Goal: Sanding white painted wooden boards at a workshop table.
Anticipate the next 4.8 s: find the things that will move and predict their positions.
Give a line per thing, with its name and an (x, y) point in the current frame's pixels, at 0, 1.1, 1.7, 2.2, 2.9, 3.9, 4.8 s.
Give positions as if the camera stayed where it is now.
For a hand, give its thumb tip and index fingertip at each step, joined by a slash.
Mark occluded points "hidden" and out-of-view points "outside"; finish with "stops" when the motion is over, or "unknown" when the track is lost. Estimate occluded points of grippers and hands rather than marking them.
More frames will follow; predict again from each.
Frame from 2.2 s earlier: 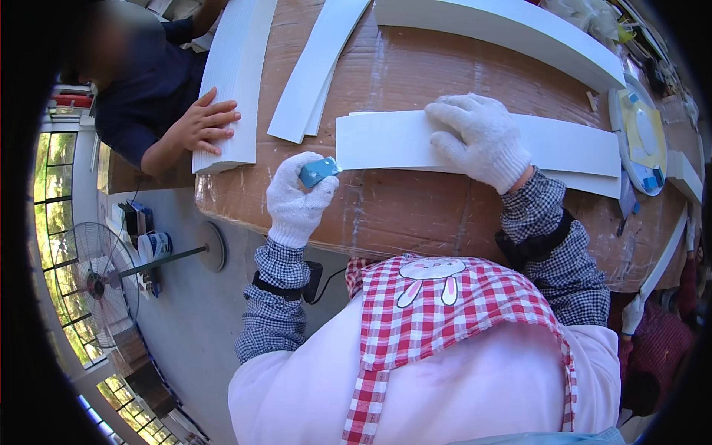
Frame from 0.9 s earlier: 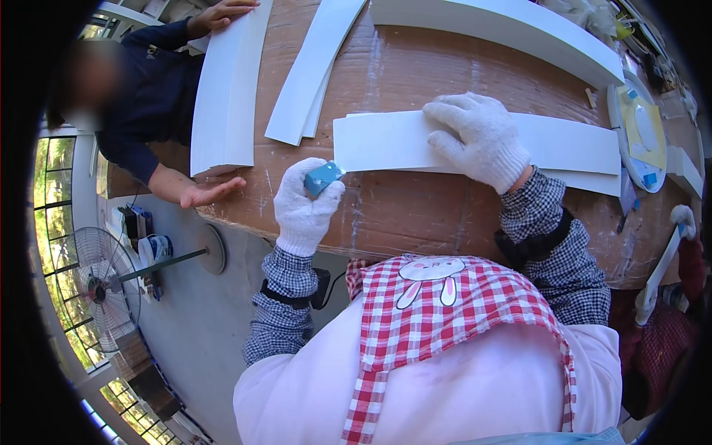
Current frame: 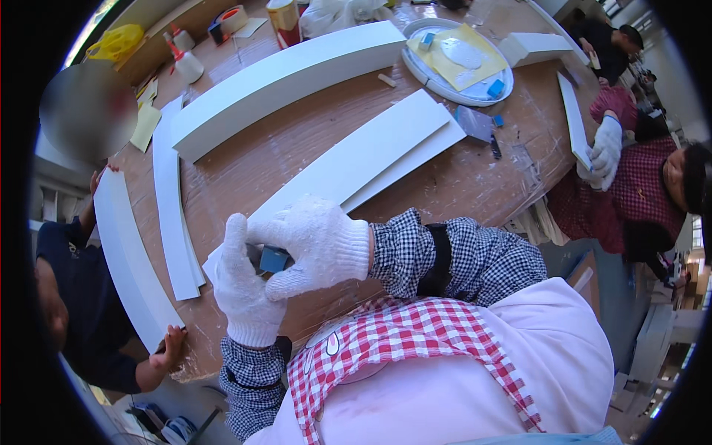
small blue putty scraper: (273, 259) (437, 175) (468, 180) (465, 183) (459, 183) (471, 91) (471, 91)
purple sanding sponge: (475, 123) (475, 123) (475, 123) (475, 123) (475, 123) (474, 126) (421, 126)
white painted board: (339, 169) (311, 158) (157, 182) (171, 180) (153, 197) (153, 223) (153, 223)
white painted board: hidden hidden (341, 192) (341, 192) (341, 192) (343, 186) (321, 199)
left hand: (290, 262)/(236, 218) (250, 254)/(223, 207) (190, 294)/(150, 282) (198, 249)/(156, 234) (174, 266)/(137, 249) (247, 292)/(199, 251) (247, 286)/(210, 248)
right hand: (275, 285)/(252, 237) (451, 182)/(428, 171) (485, 183)/(462, 176) (483, 185)/(459, 176) (478, 182)/(450, 175) (475, 154)/(472, 121) (410, 145)/(421, 113)

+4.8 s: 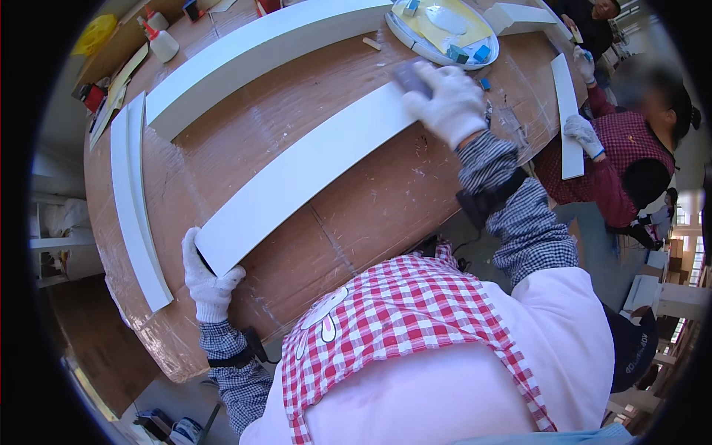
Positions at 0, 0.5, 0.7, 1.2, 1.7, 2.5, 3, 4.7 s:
small blue putty scraper: (457, 53) (457, 53) (457, 53) (457, 53) (457, 53) (457, 53) hidden (462, 32)
purple sanding sponge: (412, 80) (256, 189) (346, 105) (229, 256) (238, 251) (300, 175) (459, 60) (461, 73)
white painted board: (306, 167) (326, 156) (316, 160) (321, 152) (324, 149) (322, 154) (328, 149) (345, 141)
left hand: (234, 268)/(192, 231) (247, 260)/(201, 225) (247, 261)/(203, 223) (251, 255)/(203, 220) (254, 252)/(203, 214) (252, 272)/(199, 229) (242, 266)/(185, 232) (275, 237)/(253, 206)
right hand: (399, 102)/(408, 71) (283, 202)/(263, 163) (350, 126)/(352, 84) (254, 257)/(223, 239) (261, 254)/(229, 246) (322, 194)/(308, 156) (449, 80)/(457, 54) (459, 29)/(463, 23)

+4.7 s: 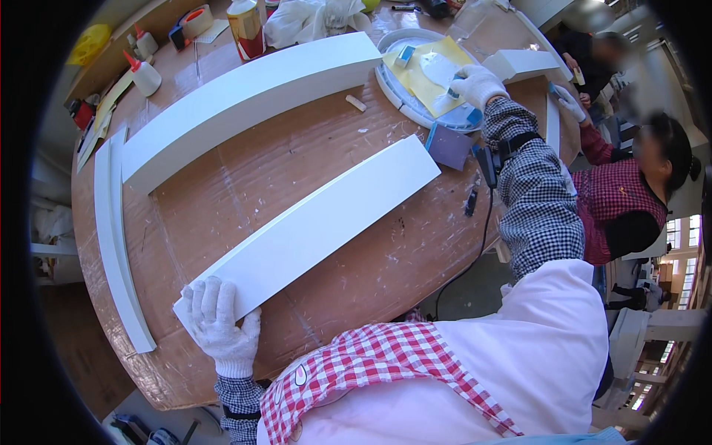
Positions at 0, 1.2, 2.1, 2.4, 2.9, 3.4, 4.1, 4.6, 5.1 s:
small blue putty scraper: (457, 87) (296, 225) (203, 350) (205, 344) (206, 342) (189, 352) (256, 336) (470, 113) (503, 73)
white painted board: (317, 222) (271, 265) (264, 256) (264, 257) (265, 253) (271, 236) (312, 247) (331, 207) (325, 205)
left hand: (249, 309)/(227, 285) (251, 301)/(227, 258) (209, 350)/(189, 343) (214, 345)/(193, 342) (213, 342)/(192, 340) (192, 360)/(181, 350) (249, 355)/(235, 292) (244, 303)/(213, 242) (241, 306)/(203, 243)
right hand: (454, 84)/(460, 75) (305, 200)/(274, 221) (226, 270)/(219, 256) (227, 270)/(218, 257) (228, 268)/(219, 255) (242, 250)/(232, 235) (247, 327)/(241, 327) (464, 119)/(466, 111) (492, 76)/(499, 84)

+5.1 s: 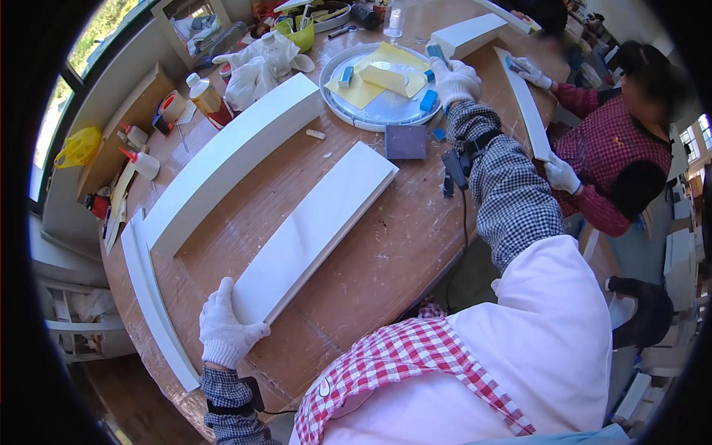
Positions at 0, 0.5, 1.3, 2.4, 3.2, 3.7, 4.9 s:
small blue putty scraper: (436, 53) (386, 103) stops
purple sanding sponge: (406, 142) (406, 142) (405, 134) (421, 135) (290, 283) (212, 371) (227, 373)
white painted board: (314, 228) (307, 234) (295, 257) (295, 260) stops
left hand: (266, 331)/(225, 285) (247, 330)/(228, 316) (283, 316)/(247, 291) (287, 316)/(238, 282) (307, 282)/(265, 253) (237, 361)/(197, 359) (235, 367)/(213, 361)
right hand: (429, 61)/(443, 65) (401, 105)/(413, 83) (400, 152)/(409, 117) (408, 160)/(423, 121) (291, 230)/(281, 219) (293, 231)/(284, 216) (345, 195)/(339, 180)

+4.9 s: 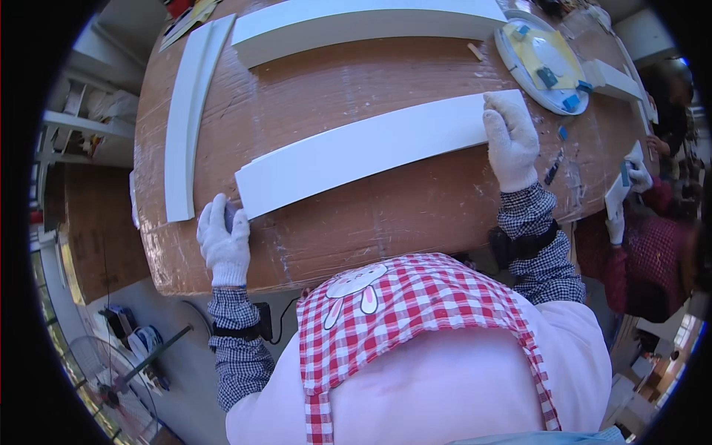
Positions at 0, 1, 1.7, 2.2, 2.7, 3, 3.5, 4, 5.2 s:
purple sanding sponge: (230, 217) (224, 232) (224, 232) (224, 232) (224, 232) (224, 232) (224, 232) (224, 232) (322, 182)
white painted board: (384, 141) (377, 145) (397, 133) (243, 39) (182, 94) (188, 90) (179, 97) (167, 118) (167, 118)
left hand: (240, 215)/(218, 197) (302, 204)/(281, 170) (320, 194)/(308, 137) (219, 159)/(181, 124) (198, 153)/(160, 139) (200, 161)/(167, 133) (194, 157)/(163, 129) (206, 178)/(167, 145) (322, 206)/(315, 157)
right hand: (489, 115)/(490, 101) (364, 174)/(362, 160) (543, 146)/(557, 129) (499, 169)/(506, 142) (496, 169)/(503, 143) (496, 168)/(503, 144) (498, 169)/(505, 144) (501, 161)/(509, 135) (411, 139)/(415, 112)

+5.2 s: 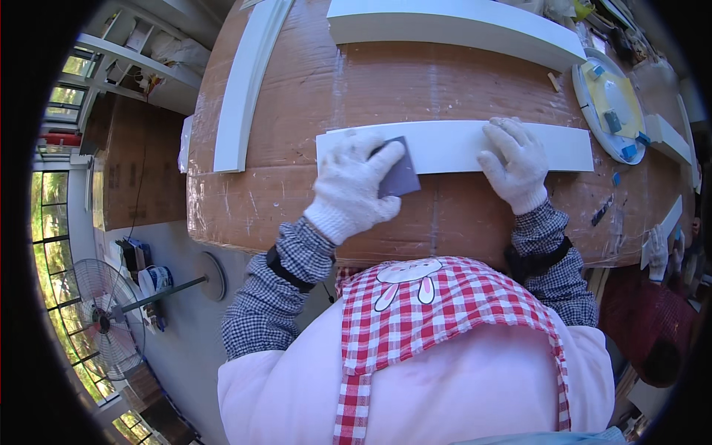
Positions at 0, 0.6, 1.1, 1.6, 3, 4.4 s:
small blue putty scraper: (612, 121) (612, 121) (612, 121) (612, 121) (615, 126) (596, 116)
purple sanding sponge: (395, 169) (343, 155) (585, 142) (605, 170) (597, 191) (597, 191)
white painted board: (462, 146) (465, 144) (448, 146) (467, 145) (479, 151) (475, 152)
left hand: (387, 193)/(392, 145) (365, 195)/(321, 142) (355, 197)/(328, 134) (392, 179)/(387, 117) (380, 179)/(376, 120) (376, 180)/(374, 121)
right hand: (483, 150)/(492, 126) (350, 174)/(354, 126) (568, 144)/(586, 123) (587, 170)/(608, 155) (617, 134)/(619, 130) (589, 121)/(593, 109)

